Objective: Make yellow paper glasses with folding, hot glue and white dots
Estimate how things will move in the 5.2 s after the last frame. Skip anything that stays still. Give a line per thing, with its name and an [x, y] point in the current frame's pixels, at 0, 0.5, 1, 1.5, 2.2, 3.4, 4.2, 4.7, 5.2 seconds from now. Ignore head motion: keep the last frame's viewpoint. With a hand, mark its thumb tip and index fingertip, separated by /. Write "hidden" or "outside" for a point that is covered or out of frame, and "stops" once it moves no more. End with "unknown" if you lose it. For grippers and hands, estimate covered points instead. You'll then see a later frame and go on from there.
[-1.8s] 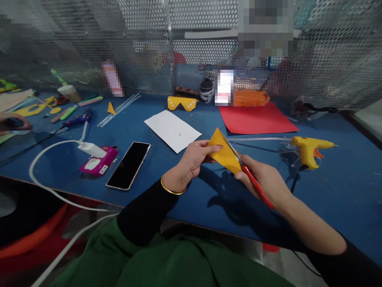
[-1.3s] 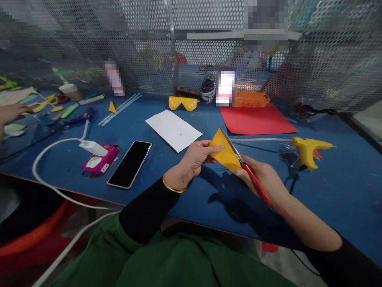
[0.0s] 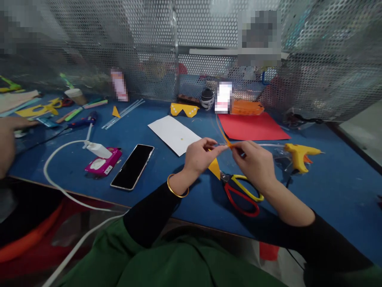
yellow paper triangle: [215, 167] [215, 167] [215, 167] [215, 167] [211, 146] [218, 141] [205, 129] [202, 128] [211, 132]
scissors with red and yellow handles: [232, 184] [232, 184] [232, 184] [232, 184] [232, 184] [232, 184] [230, 182] [244, 175] [250, 175]
V-shaped yellow paper offcut: [229, 144] [225, 145] [215, 139] [118, 99] [123, 112] stops
left hand: [223, 146]/[218, 145] [220, 145]/[221, 148] [210, 140]/[209, 145] [183, 111]/[183, 110] [206, 135]/[204, 138] [214, 141]/[216, 138] [199, 132]/[201, 128] [198, 132]/[199, 127] [208, 135]/[207, 127]
right hand: [234, 149]/[231, 149] [226, 144]/[226, 146] [228, 141]/[228, 150] [216, 156]/[219, 163] [214, 159]/[214, 159] [236, 138]/[235, 146] [249, 197]/[234, 177] [255, 191]/[252, 171] [254, 174]/[256, 168]

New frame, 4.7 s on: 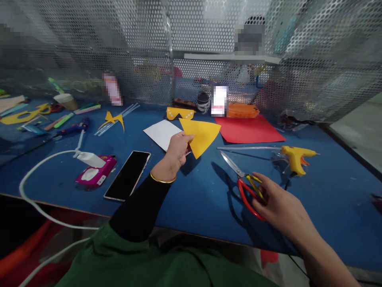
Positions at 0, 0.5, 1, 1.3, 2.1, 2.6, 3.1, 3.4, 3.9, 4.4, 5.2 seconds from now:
yellow paper triangle: [201, 135] [210, 139] [219, 145] [222, 142] [221, 143] [215, 139] [212, 135] [223, 150] [218, 168] [202, 159] [206, 163]
scissors with red and yellow handles: [244, 180] [250, 180] [250, 182] [250, 182] [250, 182] [250, 182] [250, 182] [250, 182] [250, 182] [250, 179] [238, 168]
left hand: [196, 137]/[198, 132] [207, 140]/[206, 132] [213, 144]/[209, 133] [212, 142]/[206, 124] [217, 148]/[216, 145] [211, 142]/[209, 137] [213, 141]/[211, 143] [213, 152]/[221, 145] [224, 168]/[223, 170] [210, 165]/[210, 161] [219, 173]/[217, 170]
right hand: [256, 197]/[252, 175] [254, 180]/[256, 173] [233, 146]/[238, 134] [236, 147]/[240, 133] [237, 154]/[229, 153] [228, 147]/[228, 150] [229, 145]/[224, 143] [233, 145]/[229, 155] [230, 171]/[230, 178] [256, 189]/[256, 175] [220, 176]/[227, 166]

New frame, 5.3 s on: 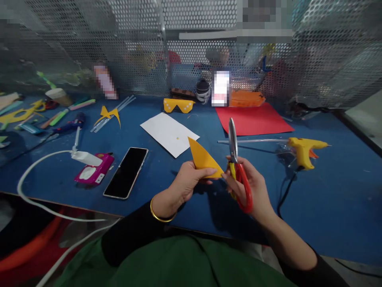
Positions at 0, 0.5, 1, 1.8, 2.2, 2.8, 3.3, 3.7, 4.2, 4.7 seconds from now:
yellow paper triangle: [204, 160] [196, 154] [196, 153] [197, 155] [198, 154] [200, 155] [200, 158] [201, 158] [201, 159] [202, 162]
scissors with red and yellow handles: [236, 167] [240, 188] [238, 190] [238, 193] [238, 195] [238, 197] [234, 198] [232, 197] stops
left hand: [217, 170]/[216, 167] [211, 163]/[209, 160] [211, 164]/[209, 163] [211, 166]/[209, 165] [211, 166]/[210, 164] [212, 164]/[211, 162] [209, 160]/[205, 157] [211, 161]/[206, 158] [209, 156]/[207, 154] [210, 158]/[206, 155]
right hand: [220, 176]/[227, 160] [232, 203]/[232, 178] [230, 204]/[230, 180] [231, 204]/[228, 181] [230, 206]/[228, 182] [231, 206]/[230, 184] [224, 206]/[228, 182] [224, 205]/[227, 183] [224, 205]/[227, 185] [221, 202]/[226, 183]

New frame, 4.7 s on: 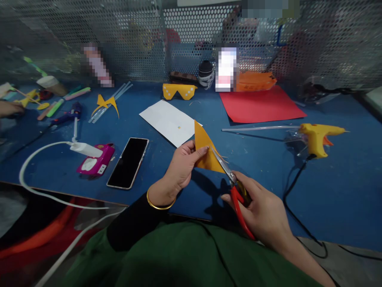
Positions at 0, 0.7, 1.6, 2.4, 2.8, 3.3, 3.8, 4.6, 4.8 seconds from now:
yellow paper triangle: [205, 151] [205, 152] [207, 157] [209, 162] [210, 162] [209, 164] [209, 166] [211, 173] [210, 172]
left hand: [214, 146]/[209, 144] [213, 146]/[210, 144] [210, 144]/[205, 148] [213, 149]/[208, 151] [209, 142]/[206, 145] [209, 142]/[204, 148] [209, 143]/[203, 150] [212, 150]/[209, 154] [212, 150]/[208, 154]
right hand: [225, 191]/[230, 172] [224, 188]/[227, 172] [219, 190]/[226, 173] [216, 192]/[226, 176] [217, 193]/[226, 177] [212, 200]/[227, 173] [213, 196]/[225, 182] [215, 197]/[225, 178] [215, 202]/[224, 181]

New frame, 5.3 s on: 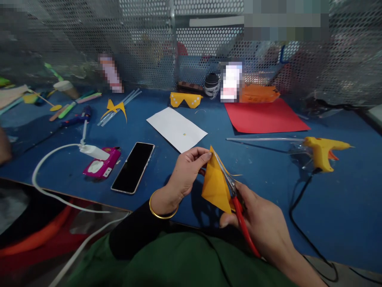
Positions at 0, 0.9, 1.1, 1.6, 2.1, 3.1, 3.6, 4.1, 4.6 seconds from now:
yellow paper triangle: [217, 183] [216, 183] [221, 178] [219, 172] [200, 149] [208, 160] [212, 163] [214, 163] [228, 175]
scissors with red and yellow handles: [236, 198] [234, 195] [249, 186] [258, 177] [259, 180] [259, 180] [259, 180] [257, 177] [270, 175]
thin yellow paper sliver: [234, 175] [224, 157] [226, 156] [226, 156] [222, 163] [308, 66] hidden hidden hidden
left hand: [215, 153]/[212, 158] [217, 154]/[213, 159] [213, 152]/[209, 155] [205, 149]/[204, 150] [184, 135]/[185, 135] [193, 141]/[193, 142] [199, 142]/[197, 145] [200, 144]/[198, 145] [219, 148]/[215, 150]
right hand: [218, 213]/[229, 190] [217, 208]/[228, 192] [234, 194]/[243, 179] [262, 181]/[264, 176] [225, 146]/[222, 148] [308, 73]/[319, 79] [318, 70]/[332, 76] [271, 194]/[262, 175] [245, 183]/[241, 183]

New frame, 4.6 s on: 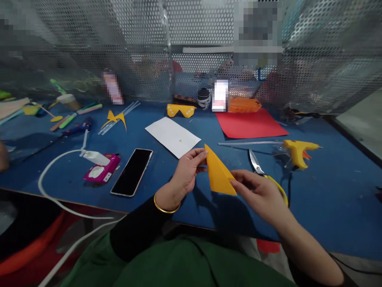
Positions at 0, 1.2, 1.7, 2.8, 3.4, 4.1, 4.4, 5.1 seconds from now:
yellow paper triangle: [219, 174] [227, 169] [214, 171] [210, 174] [210, 174] [210, 173] [209, 168] [210, 167]
left hand: [210, 150]/[207, 152] [215, 165]/[211, 157] [215, 164]/[216, 165] [206, 186]/[206, 190] [204, 182]/[203, 186] [205, 184]/[202, 186] [204, 177]/[203, 180] [204, 175]/[203, 179]
right hand: [233, 179]/[232, 181] [236, 155]/[239, 157] [237, 184]/[228, 172] [217, 188]/[216, 188] [215, 182]/[219, 186] [214, 182]/[218, 185] [217, 179]/[218, 181] [216, 176]/[218, 178]

